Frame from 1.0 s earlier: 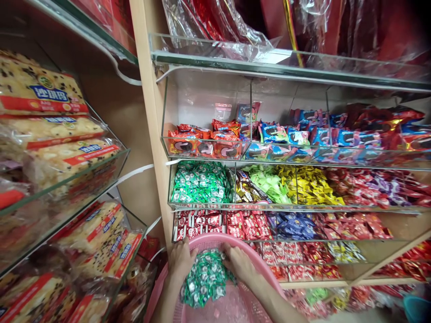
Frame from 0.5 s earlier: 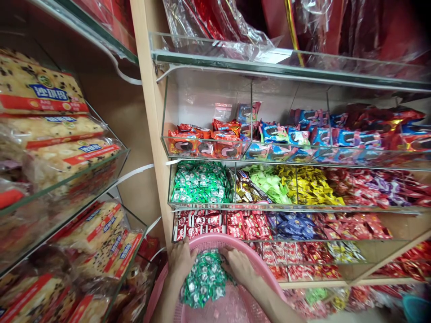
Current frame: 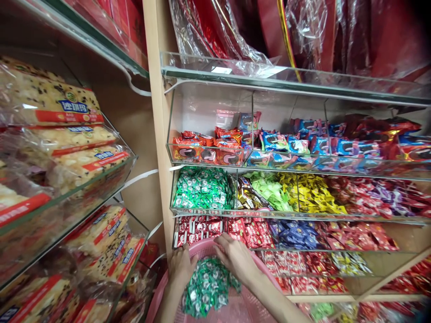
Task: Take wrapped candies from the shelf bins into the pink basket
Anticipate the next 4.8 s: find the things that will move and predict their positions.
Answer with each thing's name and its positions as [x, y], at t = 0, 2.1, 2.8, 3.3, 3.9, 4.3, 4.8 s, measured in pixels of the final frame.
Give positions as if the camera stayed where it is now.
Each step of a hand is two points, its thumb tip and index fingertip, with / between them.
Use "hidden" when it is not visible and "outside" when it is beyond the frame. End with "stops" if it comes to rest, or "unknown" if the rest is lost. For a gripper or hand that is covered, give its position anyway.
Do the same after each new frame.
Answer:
pink plastic basket: [217, 298] [217, 304] [216, 306] [216, 307] [219, 299] [218, 293] [218, 298]

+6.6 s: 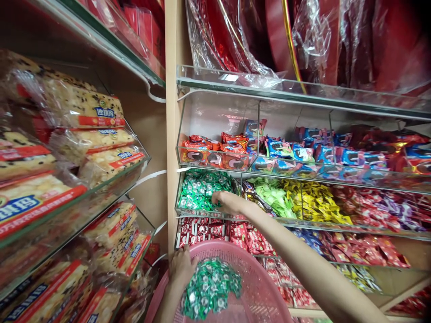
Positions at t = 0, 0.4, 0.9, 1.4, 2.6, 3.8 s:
pink plastic basket: [218, 299] [218, 305] [218, 310] [216, 311] [217, 304] [216, 313]
green wrapped candy: [214, 202] [215, 201] [216, 199] [217, 260] hidden hidden
right hand: [222, 209]/[214, 205] [223, 210]/[216, 206] [220, 209]/[213, 199] [227, 273]/[217, 261] [215, 260]/[215, 255] [215, 249]/[215, 244]

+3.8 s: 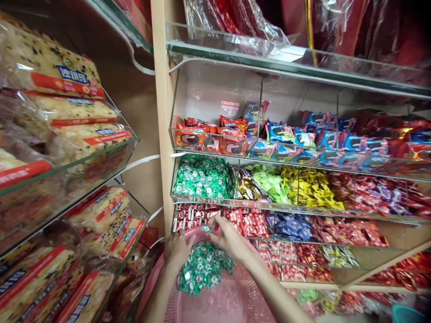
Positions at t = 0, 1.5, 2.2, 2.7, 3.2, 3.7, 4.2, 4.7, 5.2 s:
pink plastic basket: [210, 289] [209, 286] [213, 279] [212, 287] [211, 290] [210, 288] [210, 288] [212, 285] [211, 283]
green wrapped candy: hidden hidden [207, 187] [204, 197] [207, 247] hidden hidden hidden hidden
right hand: [210, 233]/[210, 229] [216, 242]/[215, 239] [207, 191]/[210, 182] [206, 201]/[208, 198] [213, 258]/[209, 254] [202, 258]/[198, 259] [202, 255]/[199, 257] [197, 221]/[197, 222] [198, 186]/[197, 184]

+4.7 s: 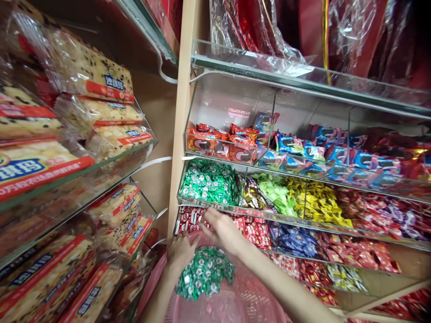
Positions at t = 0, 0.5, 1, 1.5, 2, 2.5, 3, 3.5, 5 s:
pink plastic basket: [211, 293] [210, 290] [210, 294] [211, 299] [211, 301] [211, 303] [211, 303] [211, 305] [212, 286]
green wrapped candy: hidden [205, 190] [207, 191] [208, 233] [215, 275] [212, 280] [214, 282] hidden hidden
right hand: [203, 225]/[202, 225] [205, 190]/[203, 187] [207, 190]/[206, 192] [216, 229]/[216, 234] [220, 282]/[218, 279] [217, 287]/[213, 285] [212, 288]/[215, 287] [208, 315]/[210, 317] [212, 193]/[210, 190]

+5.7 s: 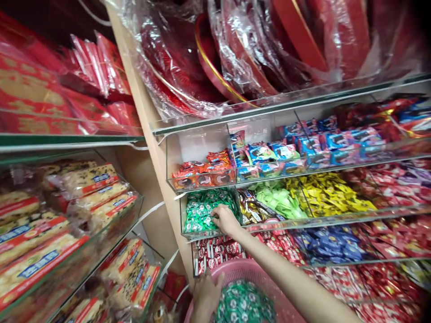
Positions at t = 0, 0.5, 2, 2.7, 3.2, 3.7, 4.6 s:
pink plastic basket: [248, 310] hidden outside outside outside outside outside
green wrapped candy: hidden hidden hidden [220, 214] [215, 219] [231, 280] [244, 291]
right hand: [215, 219]/[211, 218] [215, 209]/[212, 210] [219, 217]/[218, 218] [221, 216]/[222, 215] [216, 222]/[215, 225] [234, 279]/[241, 286] [241, 286]/[253, 301]

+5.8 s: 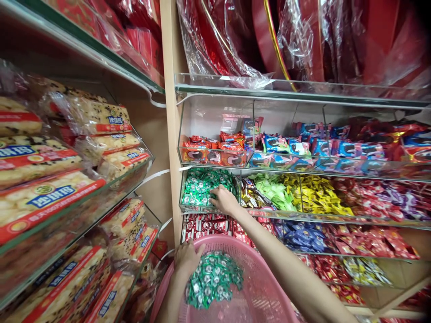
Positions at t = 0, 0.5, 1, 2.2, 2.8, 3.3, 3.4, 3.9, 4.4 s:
pink plastic basket: [223, 294] [222, 297] [222, 306] [222, 295] [223, 302] [225, 306] [223, 305] [220, 302] [222, 299]
green wrapped candy: hidden hidden hidden [217, 192] [220, 189] [210, 246] [211, 254] [212, 258] hidden

